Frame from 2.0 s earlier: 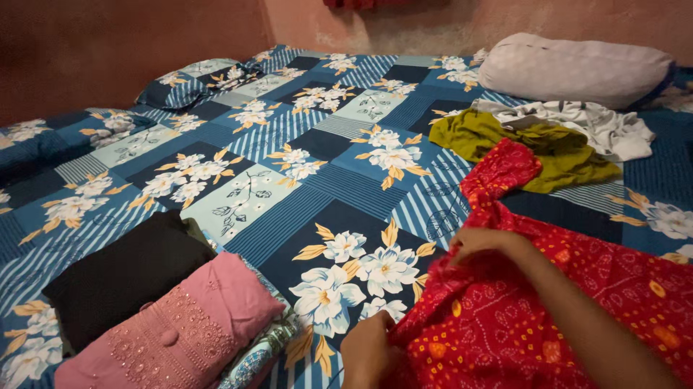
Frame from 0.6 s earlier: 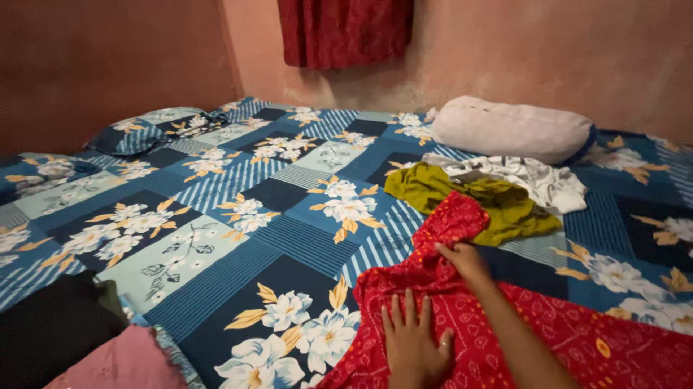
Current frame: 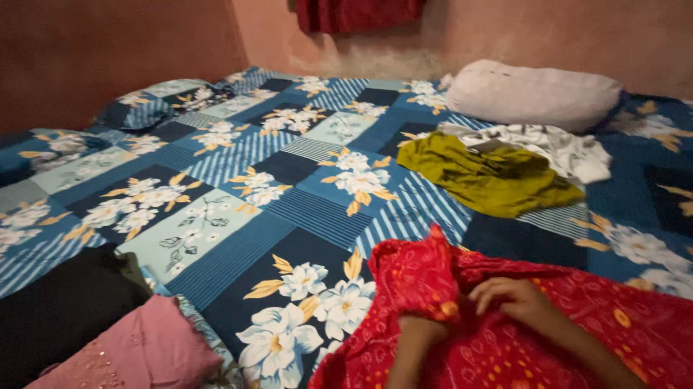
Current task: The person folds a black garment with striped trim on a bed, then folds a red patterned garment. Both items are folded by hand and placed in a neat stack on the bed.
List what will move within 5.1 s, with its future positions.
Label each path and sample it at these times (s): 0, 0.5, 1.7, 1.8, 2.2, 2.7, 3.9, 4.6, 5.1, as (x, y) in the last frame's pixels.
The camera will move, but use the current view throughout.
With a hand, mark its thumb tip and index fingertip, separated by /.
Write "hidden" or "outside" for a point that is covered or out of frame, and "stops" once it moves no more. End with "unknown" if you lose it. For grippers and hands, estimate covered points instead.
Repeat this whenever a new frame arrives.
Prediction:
red patterned garment: (531, 340) (550, 353) outside outside outside outside outside outside outside
left hand: (457, 302)/(444, 276) (453, 330)/(430, 301) (533, 345)/(537, 334) (553, 370)/(559, 344) outside outside (385, 347)/(376, 331) (424, 357)/(432, 304) (365, 322)/(369, 316)
right hand: (495, 306)/(481, 301) (471, 323)/(463, 304) outside outside outside outside (469, 378)/(474, 342) (564, 354)/(553, 340) (603, 369)/(640, 349)

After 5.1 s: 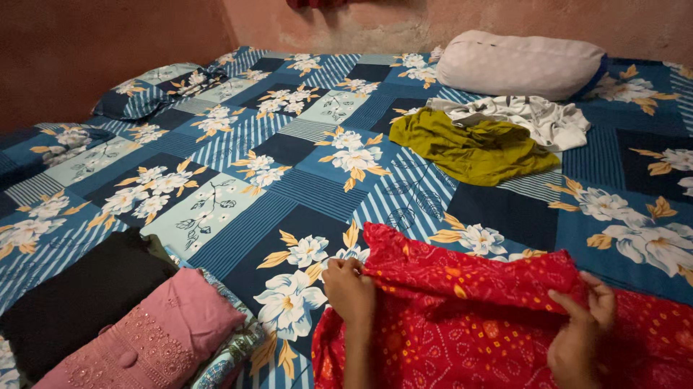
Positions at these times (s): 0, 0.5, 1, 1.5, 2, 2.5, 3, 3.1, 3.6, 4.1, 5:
red patterned garment: (504, 335) (513, 339) (518, 335) (522, 335) (519, 335) (518, 332) (528, 338) (525, 337) (514, 328) (504, 318) (534, 338)
left hand: (358, 275)/(360, 269) (393, 300)/(398, 273) (390, 276)/(389, 267) (391, 264)/(389, 246) (388, 276)/(392, 245) (385, 244)/(387, 227) (421, 269)/(400, 248) (413, 267)/(398, 250) (376, 256)/(385, 235) (380, 232)/(375, 228) (473, 312)/(441, 259)
right hand: (553, 295)/(583, 277) (561, 288)/(568, 263) (542, 301)/(539, 276) (593, 262)/(581, 259) (588, 272)/(591, 272) (586, 288)/(593, 278) (574, 332)/(582, 281) (591, 330)/(599, 283) (456, 325)/(437, 301) (426, 344)/(425, 331) (541, 332)/(543, 300)

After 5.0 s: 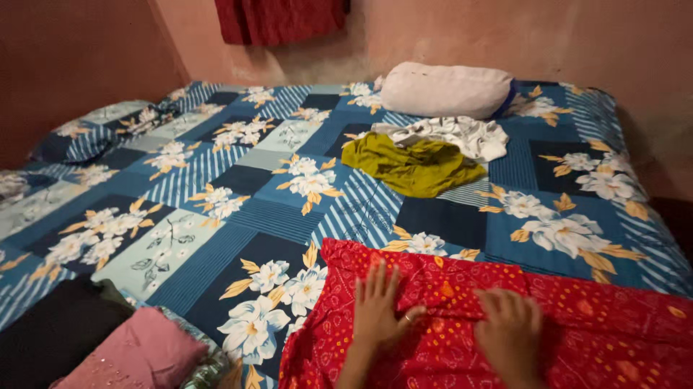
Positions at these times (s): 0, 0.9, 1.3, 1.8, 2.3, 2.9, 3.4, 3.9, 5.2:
red patterned garment: (476, 324) (498, 378) (475, 364) (487, 355) (505, 379) (497, 365) (504, 367) (504, 365) (497, 353)
left hand: (423, 308)/(392, 264) outside outside (315, 362)/(303, 329) outside/(379, 365) outside outside outside (510, 371)/(502, 357)
right hand: (483, 318)/(481, 289) outside (371, 379)/(359, 369) (421, 387)/(433, 370) outside outside outside outside outside

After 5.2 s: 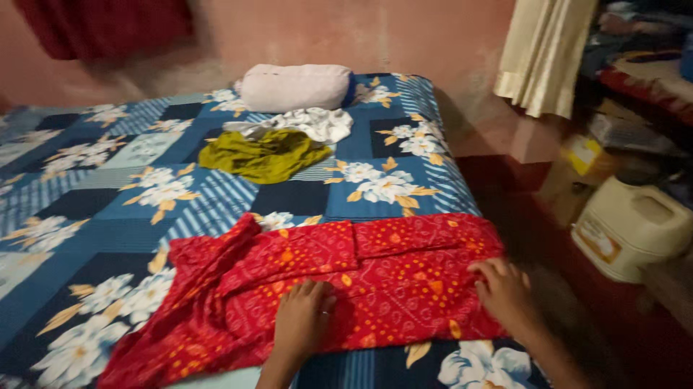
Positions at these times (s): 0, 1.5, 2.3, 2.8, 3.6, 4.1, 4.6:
red patterned garment: (330, 292) (294, 279) (300, 275) (333, 280) (336, 291) (325, 281) (333, 283)
left hand: (333, 300)/(327, 292) (118, 356)/(104, 331) (226, 320)/(203, 308) (216, 302)/(210, 307) (186, 345)/(143, 313) (143, 346)/(143, 325) (140, 346)/(141, 333)
right hand: (477, 285)/(473, 269) (209, 245)/(209, 235) (245, 207)/(237, 201) (295, 330)/(300, 305) (315, 335)/(331, 327) (356, 276)/(358, 258) (365, 286)/(369, 262)

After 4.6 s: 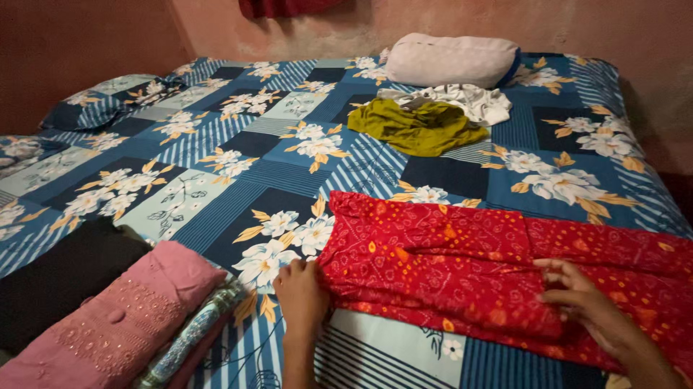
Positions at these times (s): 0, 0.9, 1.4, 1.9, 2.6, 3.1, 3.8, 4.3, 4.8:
red patterned garment: (493, 276) (497, 280) (496, 282) (496, 282) (470, 283) (478, 279) (458, 273) (472, 273) (476, 277)
left hand: (316, 280)/(317, 269) (422, 297)/(397, 257) (458, 299)/(431, 257) (513, 344)/(484, 295) (689, 377)/(664, 315) outside/(671, 321) outside (417, 308)/(417, 268) (394, 277)/(367, 264)
right hand: (539, 291)/(538, 266) (512, 276)/(519, 271) (486, 279)/(495, 250) (534, 330)/(551, 292) outside outside (538, 320)/(530, 286) (527, 329)/(522, 287) (517, 329)/(518, 280)

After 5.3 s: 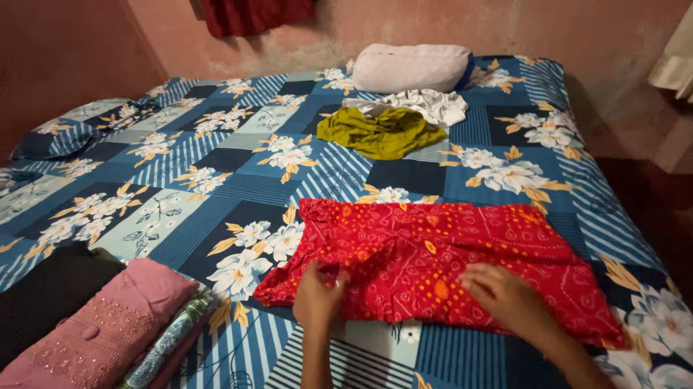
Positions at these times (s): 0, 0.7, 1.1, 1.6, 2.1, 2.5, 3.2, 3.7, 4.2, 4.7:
red patterned garment: (435, 267) (434, 271) (434, 269) (437, 270) (436, 267) (436, 268) (436, 262) (441, 265) (423, 262) (396, 258)
left hand: (346, 276)/(314, 260) (365, 225)/(348, 232) (353, 237)/(347, 234) (355, 230)/(349, 233) (337, 215)/(339, 219) (332, 199)/(316, 203) (355, 229)/(329, 219) (345, 259)/(335, 244) (572, 337)/(536, 270) (490, 259)/(483, 251)
right hand: (464, 289)/(460, 275) (467, 226)/(473, 207) (481, 219)/(481, 208) (487, 204)/(490, 201) (496, 199)/(496, 198) (504, 194)/(507, 196) (417, 253)/(421, 226) (403, 283)/(406, 253) (558, 235)/(569, 233) (510, 192)/(514, 180)

